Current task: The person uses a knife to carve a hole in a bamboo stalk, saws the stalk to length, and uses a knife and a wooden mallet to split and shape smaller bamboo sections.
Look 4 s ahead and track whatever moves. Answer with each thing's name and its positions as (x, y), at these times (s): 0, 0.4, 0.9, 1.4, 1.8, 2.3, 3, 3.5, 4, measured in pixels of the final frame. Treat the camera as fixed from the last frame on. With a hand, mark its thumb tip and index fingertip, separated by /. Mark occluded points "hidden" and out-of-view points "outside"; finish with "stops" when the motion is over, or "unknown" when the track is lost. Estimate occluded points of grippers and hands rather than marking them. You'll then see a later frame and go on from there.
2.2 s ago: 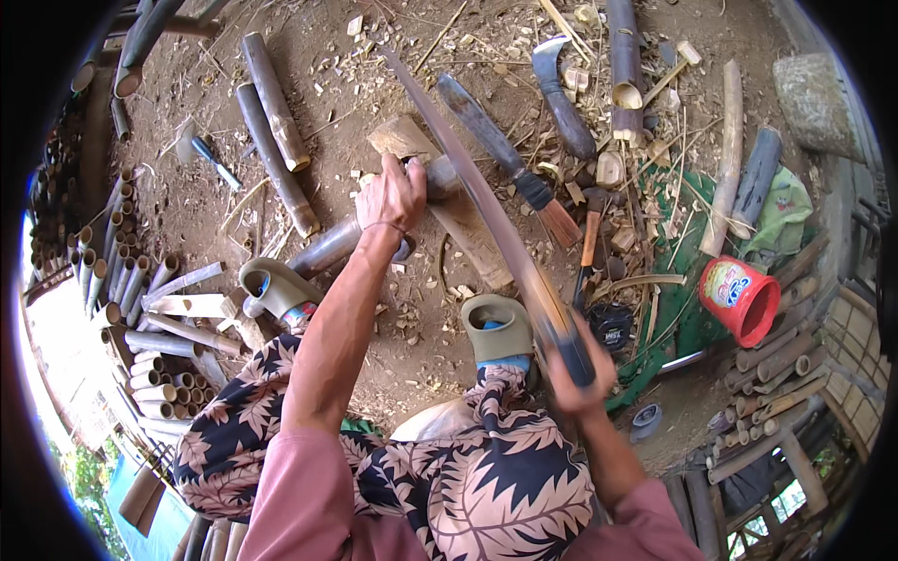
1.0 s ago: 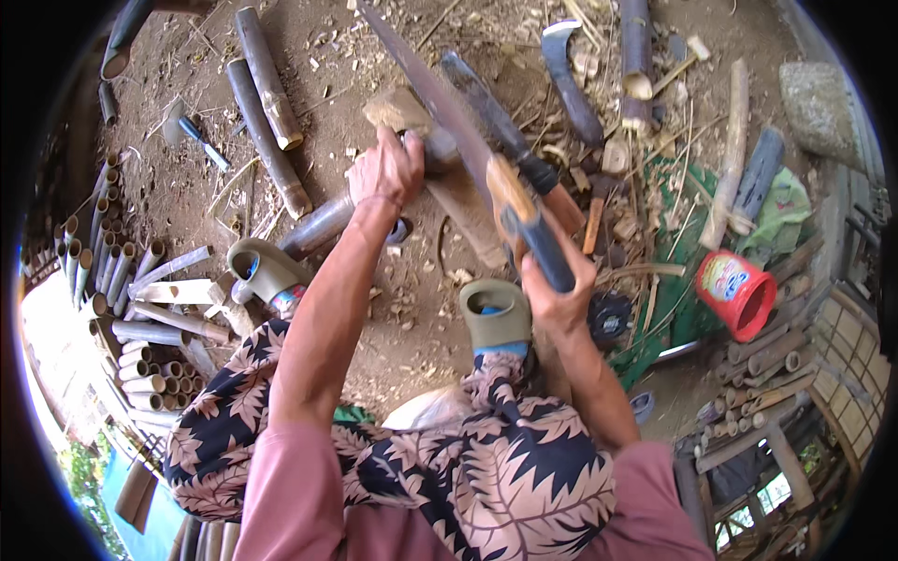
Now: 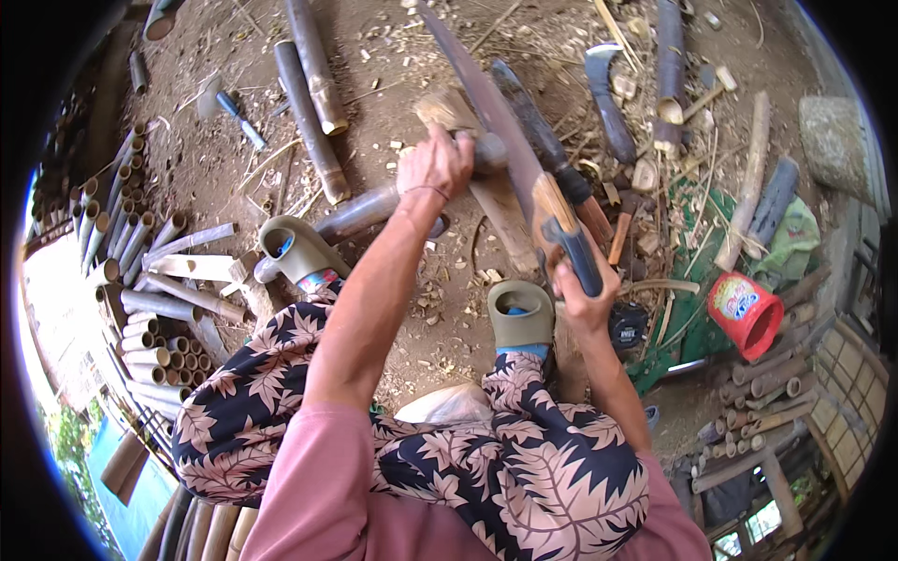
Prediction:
hand saw with wood and black handle: (516, 151) (527, 199) (736, 153) (717, 155) (717, 155) (717, 155) (717, 155) (717, 155) hidden
long dark bamboo with carved hole: (379, 205) (381, 211) (387, 202) (387, 200) (384, 199) (385, 203) (389, 206) (381, 199) (717, 61)
straight machete with wooden handle: (549, 144) (549, 144) (549, 144) (549, 144) (559, 187) (579, 175) (563, 138) (550, 117) (550, 117)
left hand: (463, 133)/(437, 144) (460, 142)/(437, 155) (471, 147)/(432, 147) (410, 222)/(395, 181) (409, 224)/(406, 188) (408, 225)/(404, 188) (406, 213)/(393, 185) (420, 204)/(418, 177) (339, 152)/(298, 147)
right hand: (563, 269)/(573, 228) (574, 311)/(582, 275) (705, 243)/(739, 219) (557, 188)/(565, 155) (562, 199)/(550, 206) (567, 192)/(553, 199) (524, 166)/(542, 148) (525, 199)/(540, 117) (681, 162)/(721, 156)

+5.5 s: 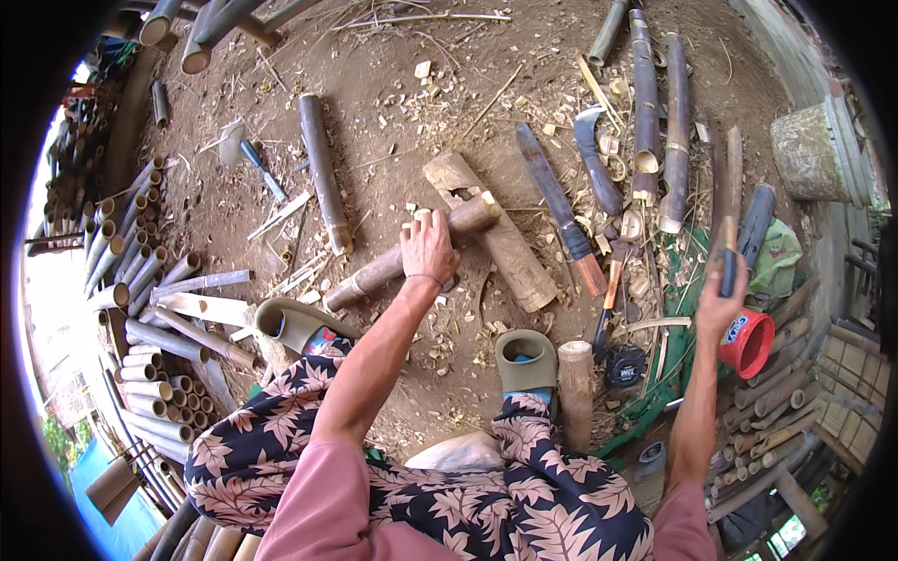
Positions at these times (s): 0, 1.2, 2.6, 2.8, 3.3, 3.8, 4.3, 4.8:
hand saw with wood and black handle: (731, 210) (520, 260) (551, 288) (504, 220) (492, 209) (525, 211) (593, 249) (530, 264)
short gray-brown bamboo section: (413, 254) (421, 245) (406, 230) (410, 231) (420, 247) (385, 247) (396, 252) (409, 250)
left hand: (453, 249)/(439, 217) (486, 209)/(452, 222) (447, 174)/(434, 198) (451, 179)/(439, 208) (411, 227)/(387, 225) (347, 225)/(353, 236) (462, 234)/(453, 202) (447, 248)/(432, 218)
right hand: (720, 271)/(742, 252) (551, 357)/(567, 313) (607, 412)/(617, 368) (563, 315)/(569, 272) (531, 314)/(552, 264) (547, 309)/(561, 274) (617, 364)/(631, 325) (575, 383)/(594, 343)

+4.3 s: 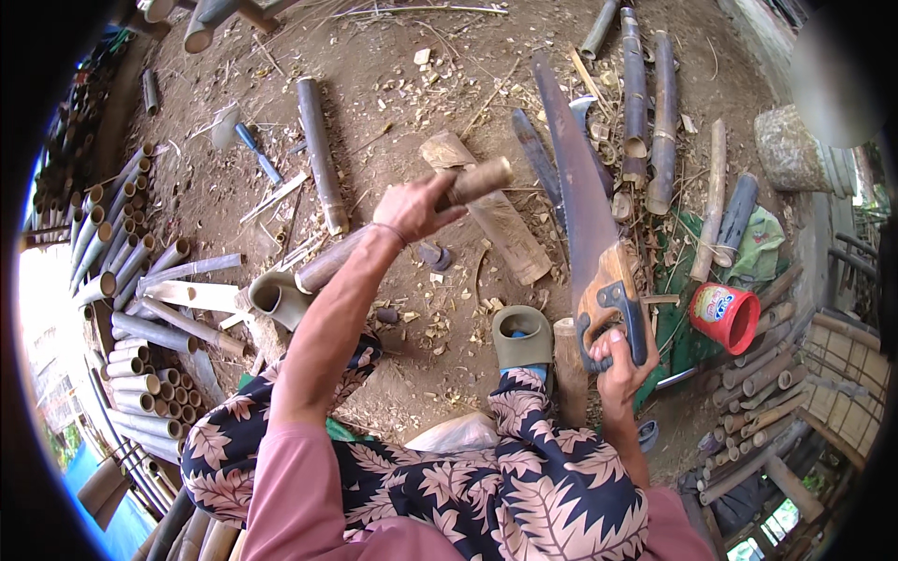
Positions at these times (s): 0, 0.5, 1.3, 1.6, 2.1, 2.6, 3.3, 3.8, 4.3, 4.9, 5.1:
hand saw with wood and black handle: (589, 224) (529, 239) (492, 224) (505, 241) (500, 226) (641, 181) (629, 247) (601, 259) (568, 249) (526, 265) (531, 280)
short gray-brown bamboo section: (404, 222) (414, 222) (411, 212) (406, 215) (405, 213) (373, 199) (353, 122) stops
short dark brown bamboo section: (320, 156) (320, 156) (320, 156) (320, 156) (320, 156) (320, 156) (327, 159) (416, 226) (412, 227) stops
left hand: (460, 212)/(451, 181) (444, 227)/(429, 199) (472, 192)/(439, 205) (458, 185)/(436, 209) (446, 181)/(436, 204) (480, 182)/(457, 208) (346, 187)/(318, 175) (430, 247)/(419, 204) (427, 236)/(430, 199) (474, 186)/(440, 205) (470, 189)/(440, 205)
right hand: (615, 333)/(627, 297) (575, 354)/(592, 314) (525, 316)/(537, 272) (548, 342)/(558, 304) (538, 322)/(548, 281) (658, 334)/(672, 307) (646, 367)/(664, 333) (625, 376)/(639, 340) (607, 372)/(618, 333) (570, 371)/(581, 327) (576, 377)/(587, 340)

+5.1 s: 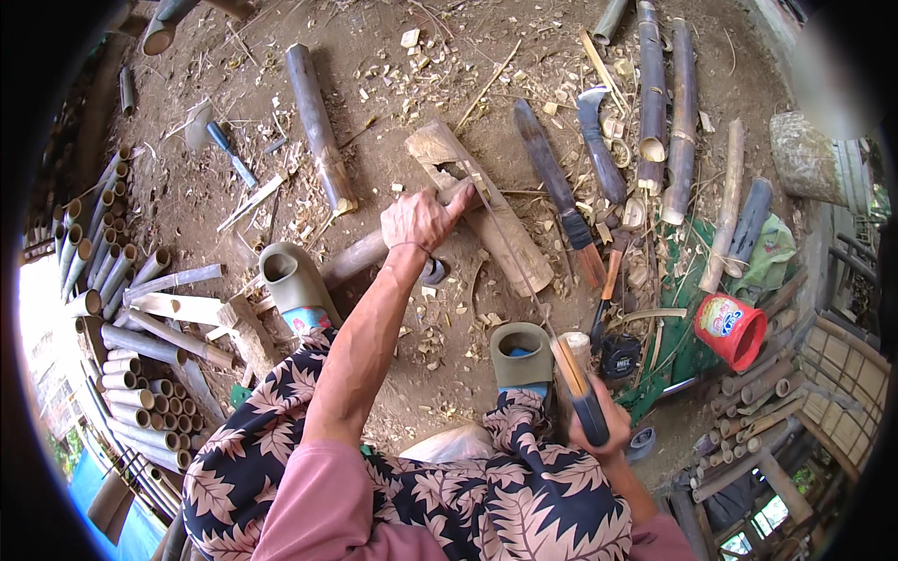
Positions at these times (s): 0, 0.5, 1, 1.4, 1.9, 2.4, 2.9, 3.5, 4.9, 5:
hand saw with wood and black handle: (536, 302) (518, 245) (498, 201) (509, 222) (674, 238) (624, 281) (523, 270) (522, 278) (728, 238) (714, 249)
short dark brown bamboo section: (396, 236) (399, 234) (402, 232) (401, 232) (398, 229) (375, 216) (398, 236) (393, 239) (407, 226) (403, 225)
left hand: (468, 192)/(433, 207) (461, 186)/(434, 213) (453, 180)/(439, 207) (450, 181)/(436, 207) (335, 248)/(356, 256) (404, 216)/(414, 173) (464, 197)/(432, 204) (461, 194)/(427, 210) (439, 223)/(444, 176) (433, 225)/(435, 178)
right hand: (579, 408)/(594, 372) (565, 367)/(582, 326) (544, 317)/(559, 272) (554, 330)/(570, 288) (680, 366)/(685, 346) (635, 398)/(650, 360) (565, 388)/(583, 344) (570, 386)/(584, 350) (673, 294)/(706, 272) (621, 290)/(654, 259)

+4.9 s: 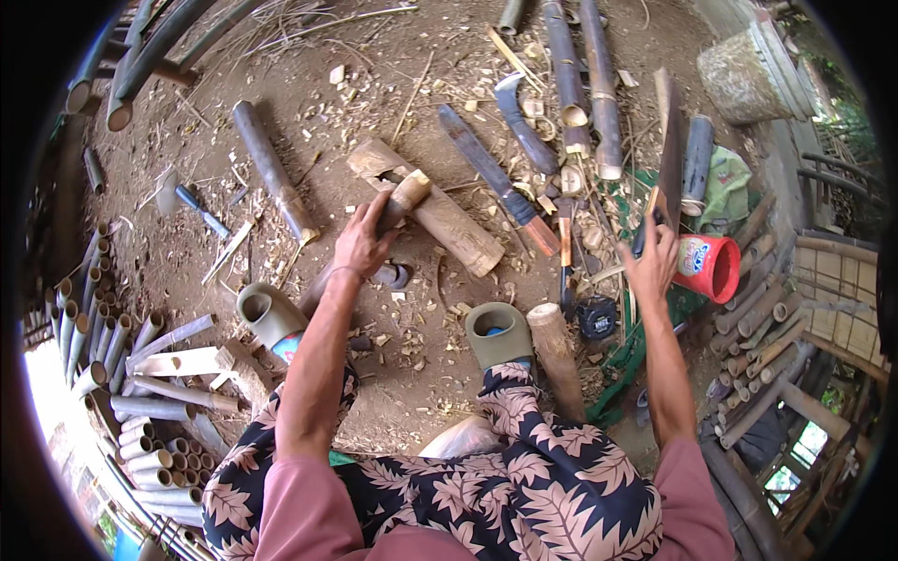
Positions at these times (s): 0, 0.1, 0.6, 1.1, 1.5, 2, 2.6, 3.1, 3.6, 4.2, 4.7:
hand saw with wood and black handle: (668, 175) (659, 193) stops
straight machete with wooden handle: (498, 178) (498, 178) (460, 193) (313, 248) (317, 266) (320, 265) (313, 253) (307, 254) (311, 248) (307, 256) (320, 271)
thick wooden log mallet: (557, 362) (557, 362) (557, 362) (567, 353) (609, 271) (446, 240) (536, 211) (483, 229) (486, 254) (548, 222) (452, 289)
left hand: (392, 233)/(386, 191) (387, 237)/(379, 195) (491, 225)/(487, 228) (297, 286)/(269, 294) (309, 291)/(280, 299) (315, 292)/(284, 302) (309, 278)/(279, 296) (306, 276)/(277, 296) (309, 264)/(279, 285) (310, 268)/(280, 278) (317, 291)/(291, 304)
right hand: (630, 244)/(654, 213) (577, 253)/(599, 215) (472, 292)/(504, 240) (560, 406)/(590, 378) (586, 358)/(610, 296) (479, 303)/(507, 231) (497, 263)/(540, 207) (495, 261)/(536, 204) (483, 280)/(520, 227) (507, 266)/(554, 219) (470, 312)/(498, 255)

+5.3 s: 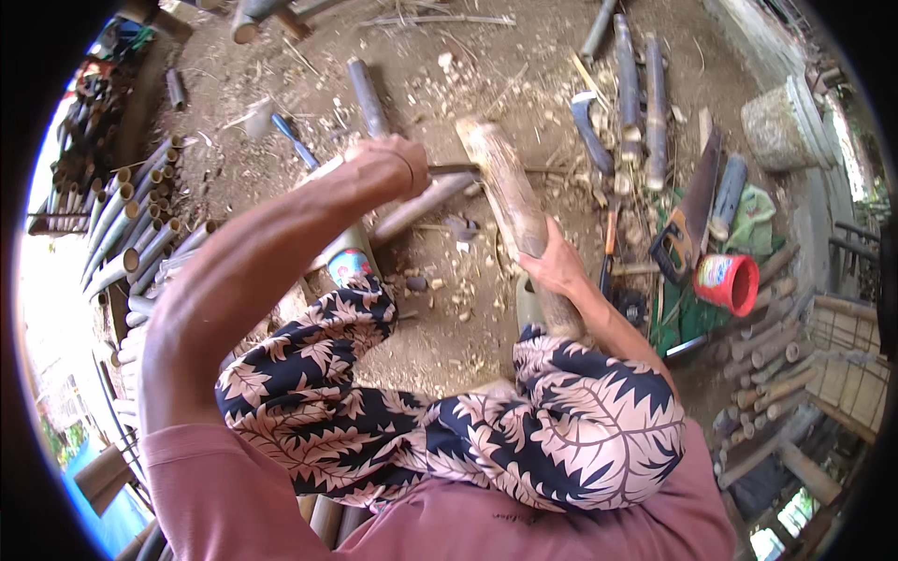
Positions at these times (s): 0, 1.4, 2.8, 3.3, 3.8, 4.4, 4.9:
short dark brown bamboo section: (428, 202) (443, 131) (447, 204) (436, 201) (473, 177) (450, 187) (451, 193)
straight machete with wooden handle: (438, 170) (413, 212) (393, 235) (369, 231) (431, 175) (413, 182) (416, 217)
thick wooden log mallet: (519, 222) (413, 111) (555, 208) (548, 207) (577, 217) (582, 278) (632, 255)
left hand: (429, 182)/(399, 178) (425, 239)/(404, 254) (382, 263)/(356, 268) (357, 260)/(339, 264) (431, 208)/(413, 197) (414, 222)/(392, 210) (419, 235)/(382, 241)
right hand: (523, 256)/(554, 214) (429, 171)/(448, 90) (551, 234)/(579, 196) (543, 233)/(569, 192) (564, 263)/(594, 224) (595, 336)/(612, 287) (623, 303)/(645, 266)

